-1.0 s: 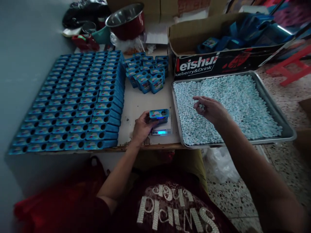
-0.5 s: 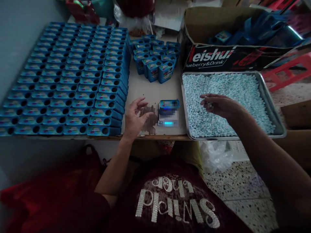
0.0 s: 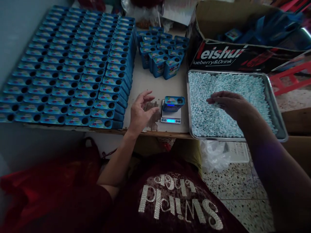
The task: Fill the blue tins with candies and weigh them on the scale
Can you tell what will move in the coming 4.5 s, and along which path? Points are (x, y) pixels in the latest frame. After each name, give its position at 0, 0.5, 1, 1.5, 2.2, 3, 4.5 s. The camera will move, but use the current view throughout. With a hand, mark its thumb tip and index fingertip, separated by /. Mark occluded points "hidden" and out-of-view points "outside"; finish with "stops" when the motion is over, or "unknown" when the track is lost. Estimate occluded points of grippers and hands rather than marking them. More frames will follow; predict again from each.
blue candy tin: (173, 104) (173, 104) (205, 101) (204, 95) (189, 93) (173, 105) (173, 105)
small handful of pale blue candies: hidden hidden hidden hidden (203, 103) (213, 106) hidden
left hand: (158, 108)/(152, 92) (170, 110)/(163, 96) (202, 99)/(208, 101) (199, 97)/(204, 98) (182, 99)/(179, 88) (152, 111)/(142, 98) (171, 110)/(161, 95)
right hand: (212, 99)/(212, 96) (207, 90)/(204, 94) (203, 95)/(201, 93) (204, 97)/(201, 95) (204, 99)/(204, 95) (207, 100)/(208, 97) (182, 101)/(181, 102)

